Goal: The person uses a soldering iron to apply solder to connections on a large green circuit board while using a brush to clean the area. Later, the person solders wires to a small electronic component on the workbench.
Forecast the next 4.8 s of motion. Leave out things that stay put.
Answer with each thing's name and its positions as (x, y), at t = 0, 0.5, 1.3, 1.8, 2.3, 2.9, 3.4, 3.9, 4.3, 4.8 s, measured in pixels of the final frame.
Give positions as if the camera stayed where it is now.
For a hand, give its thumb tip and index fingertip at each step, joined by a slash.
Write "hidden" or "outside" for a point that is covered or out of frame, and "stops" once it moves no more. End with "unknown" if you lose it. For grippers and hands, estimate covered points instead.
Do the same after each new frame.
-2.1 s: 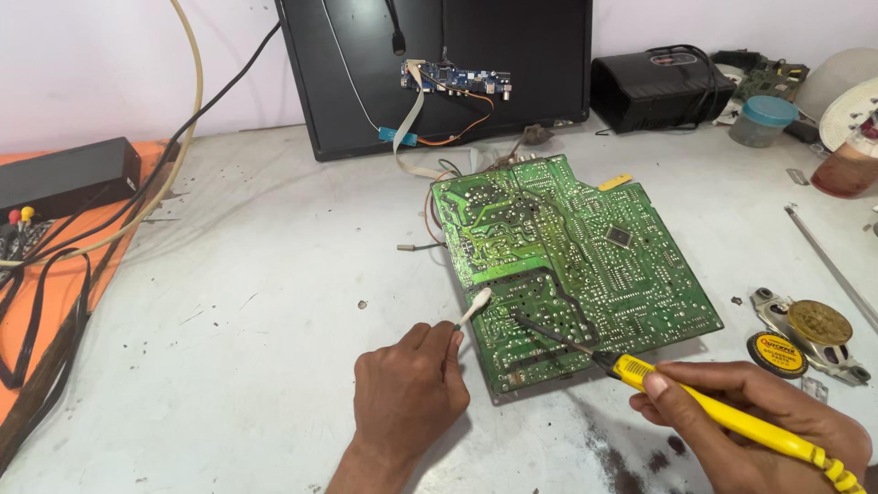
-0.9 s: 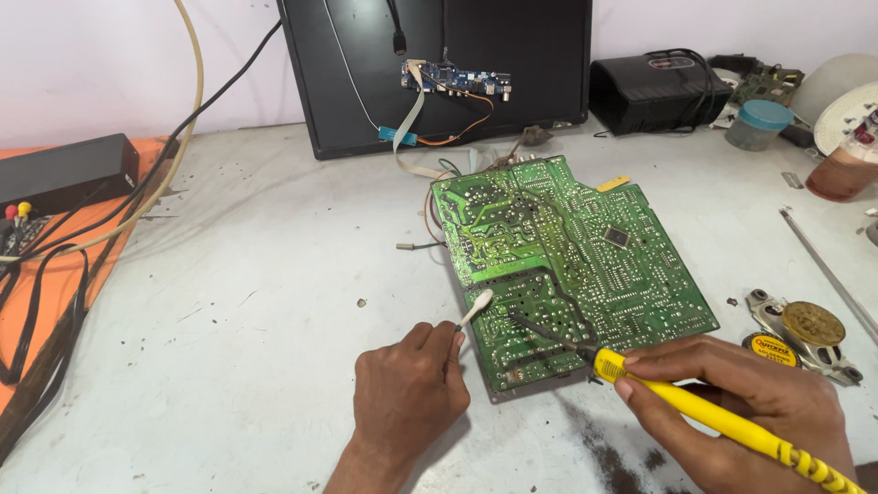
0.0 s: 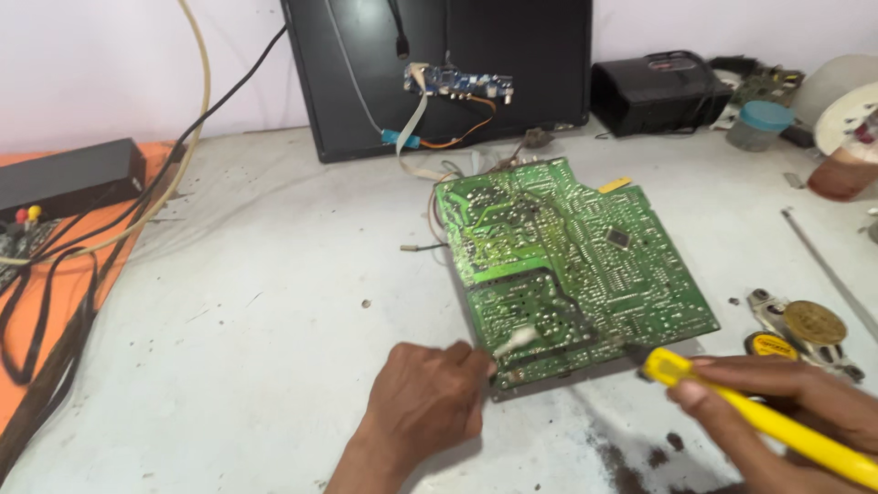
yellow soldering iron: (689, 379) (638, 385) (608, 403) (611, 382) (615, 360) (695, 378) (661, 382) (644, 380) (629, 406) (591, 441)
green and white toothbrush: (491, 358) (462, 333) (463, 342) (460, 339) (461, 337) (461, 330) (477, 358) (464, 334) stops
left hand: (473, 377)/(470, 375) (457, 349)/(450, 355) (474, 347)/(455, 362) (471, 343)/(449, 362) (473, 335)/(450, 366) (463, 335)/(448, 354) (481, 358)/(472, 365) (469, 336)/(457, 351) (485, 335)/(459, 350) (487, 349)/(470, 364)
right hand: (684, 380)/(700, 371) (636, 395)/(643, 381) (608, 413)/(607, 397) (611, 404)/(612, 388) (589, 368)/(590, 348) (690, 376)/(700, 360) (663, 398)/(674, 375) (645, 391)/(655, 374) (634, 411)/(634, 392) (603, 476)/(594, 461)

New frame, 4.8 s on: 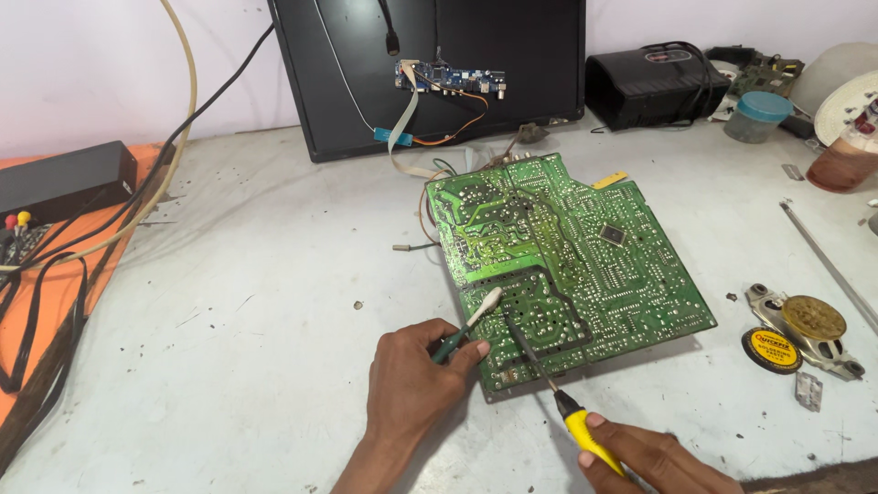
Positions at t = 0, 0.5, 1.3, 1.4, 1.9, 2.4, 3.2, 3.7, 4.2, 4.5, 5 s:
yellow soldering iron: (587, 436) (585, 442) (583, 445) (581, 446) (580, 445) (591, 431) (647, 394) (700, 396) outside outside outside
green and white toothbrush: (457, 338) (458, 337) (460, 337) (461, 337) (460, 337) (462, 336) (475, 351) (479, 353) (463, 337) stops
left hand: (481, 346)/(464, 362) (481, 347)/(470, 361) (483, 349)/(469, 358) (482, 347)/(467, 355) (484, 348)/(469, 355) (485, 349)/(471, 358) (479, 370)/(487, 352) (480, 363)/(487, 357) (468, 340)/(464, 327) stops
right hand: (600, 471)/(590, 456) (593, 475)/(582, 453) (588, 484)/(581, 463) (581, 478)/(579, 451) (580, 491)/(567, 472) (600, 468)/(598, 447) (644, 410)/(646, 395) (701, 402)/(715, 393) outside outside outside

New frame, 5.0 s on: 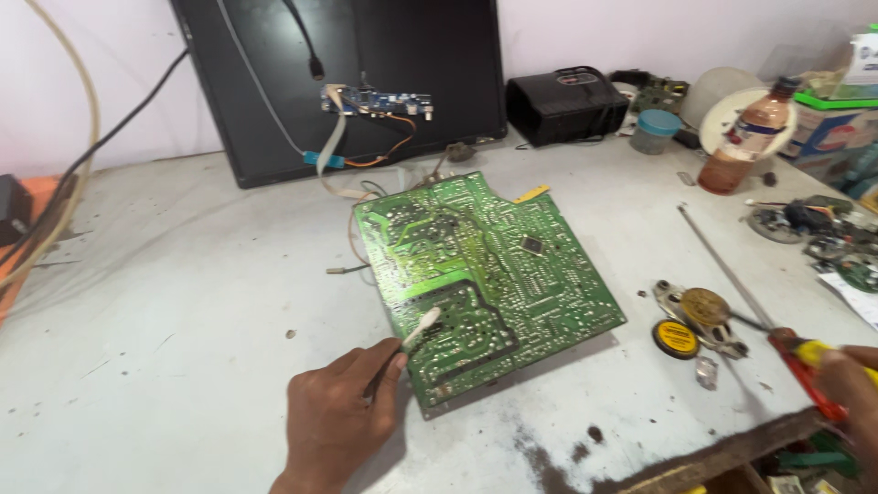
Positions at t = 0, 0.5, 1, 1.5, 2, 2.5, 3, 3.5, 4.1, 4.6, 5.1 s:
yellow soldering iron: (829, 361) (588, 419) (549, 405) (535, 403) (520, 397) (530, 394) (541, 387) (572, 348) (582, 292) (589, 296) (593, 304)
right hand: (801, 361)/(811, 360) (599, 422)/(613, 418) (548, 411)/(550, 400) (531, 404)/(536, 396) (516, 403)/(518, 385) (524, 397)/(531, 384) (539, 400)/(543, 387) (564, 355)/(571, 339) (580, 279)/(578, 286) (595, 277)/(588, 290) (598, 285)/(589, 297)

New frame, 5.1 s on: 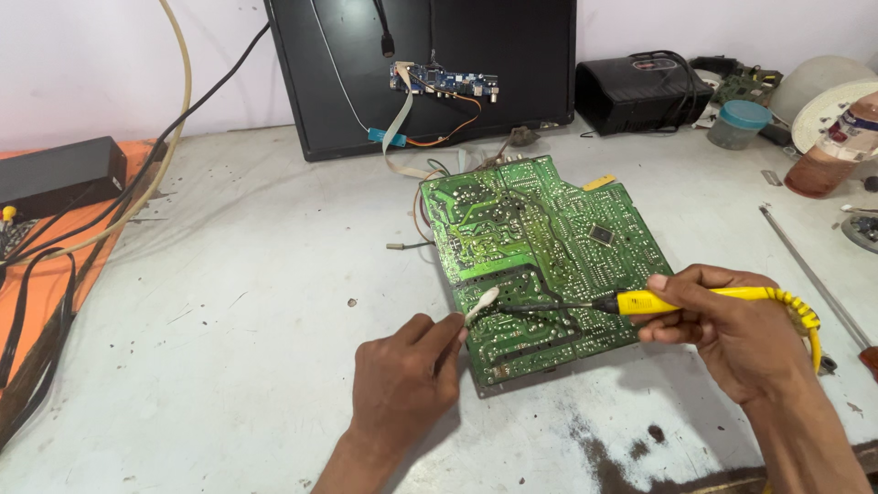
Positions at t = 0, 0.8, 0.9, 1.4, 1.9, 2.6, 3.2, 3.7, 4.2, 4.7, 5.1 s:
yellow soldering iron: (658, 301) (734, 338) (738, 341) (648, 363) (618, 378) (651, 417) (613, 390) (607, 384) (604, 375) (610, 369) (669, 372)
left hand: (461, 336)/(459, 324) (460, 359)/(465, 338) (468, 360)/(474, 346) (450, 338)/(454, 332) (453, 339)/(454, 327) (446, 358)/(458, 328) (439, 351)/(446, 327) (441, 351)/(447, 330) (443, 350)/(448, 331) (445, 353)/(450, 333) (450, 356)/(454, 345)
right hand: (665, 281)/(654, 293) (759, 313)/(745, 319) (755, 316)/(740, 323) (656, 361)/(651, 350) (616, 378)/(623, 368) (657, 404)/(675, 402) (610, 385)/(621, 373) (602, 382)/(614, 369) (599, 385)/(605, 370) (606, 382)/(612, 364) (669, 373)/(678, 369)

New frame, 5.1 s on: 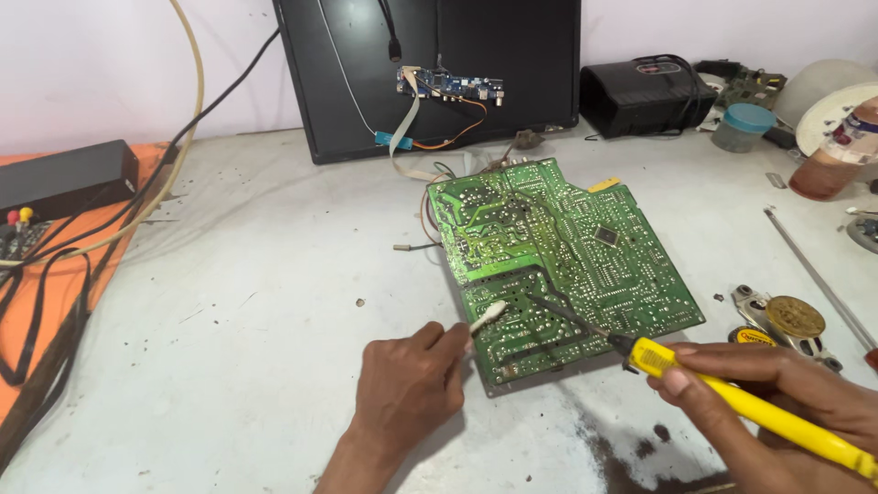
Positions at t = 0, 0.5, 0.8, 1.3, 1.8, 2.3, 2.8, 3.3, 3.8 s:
yellow soldering iron: (675, 370) (629, 381) (630, 380) (624, 374) (611, 365) (612, 347) (660, 367) (710, 389) (674, 409)
green and white toothbrush: (465, 335) (446, 325) (450, 326) (455, 326) (454, 326) (448, 325) (468, 334) (461, 350) (389, 336)
left hand: (457, 356)/(461, 345) (470, 335)/(452, 332) (477, 343)/(458, 334) (474, 347)/(460, 332) (473, 347)/(459, 332) (475, 336)/(451, 307) (466, 351)/(463, 333) (469, 365)/(466, 343) (393, 333)/(378, 286)
right hand: (675, 372)/(684, 367) (626, 389)/(625, 379) (628, 388)/(628, 374) (623, 391)/(620, 372) (606, 374)/(615, 351) (602, 350)/(616, 338) (653, 372)/(662, 355) (726, 387)/(738, 384) (681, 425)/(691, 403)

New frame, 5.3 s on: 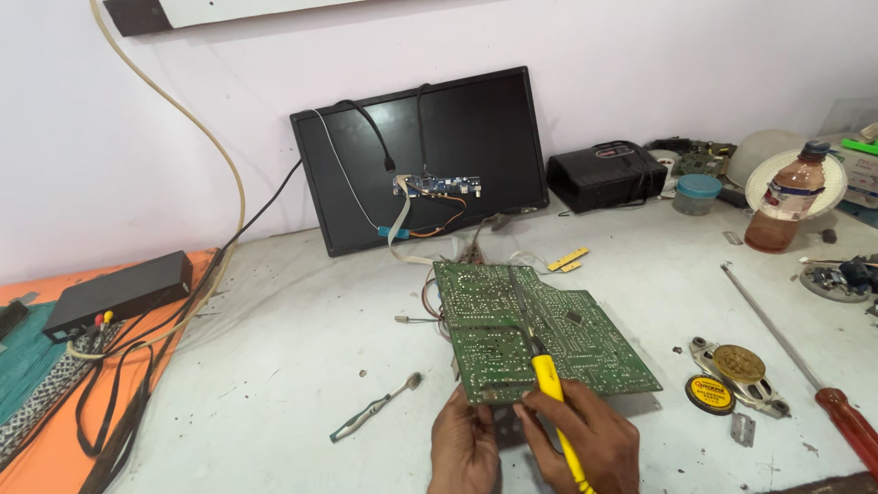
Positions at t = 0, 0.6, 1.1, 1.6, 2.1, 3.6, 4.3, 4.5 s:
yellow soldering iron: (551, 387) (631, 411) (633, 358) (650, 367) (677, 426) (645, 399) (635, 370) (626, 366)
left hand: (470, 385)/(477, 372) (470, 378)/(479, 373) (477, 380)/(484, 377) (472, 383)/(486, 371) (461, 411)/(479, 383) (472, 414)/(489, 389) (490, 387)/(505, 382) (490, 388)/(505, 381)
right hand: (524, 411)/(534, 391) (645, 413)/(625, 392) (643, 347)/(631, 344) (669, 357)/(653, 354) (697, 421)/(688, 413) (663, 396)/(649, 385) (650, 367)/(639, 359) (636, 362)/(625, 352)

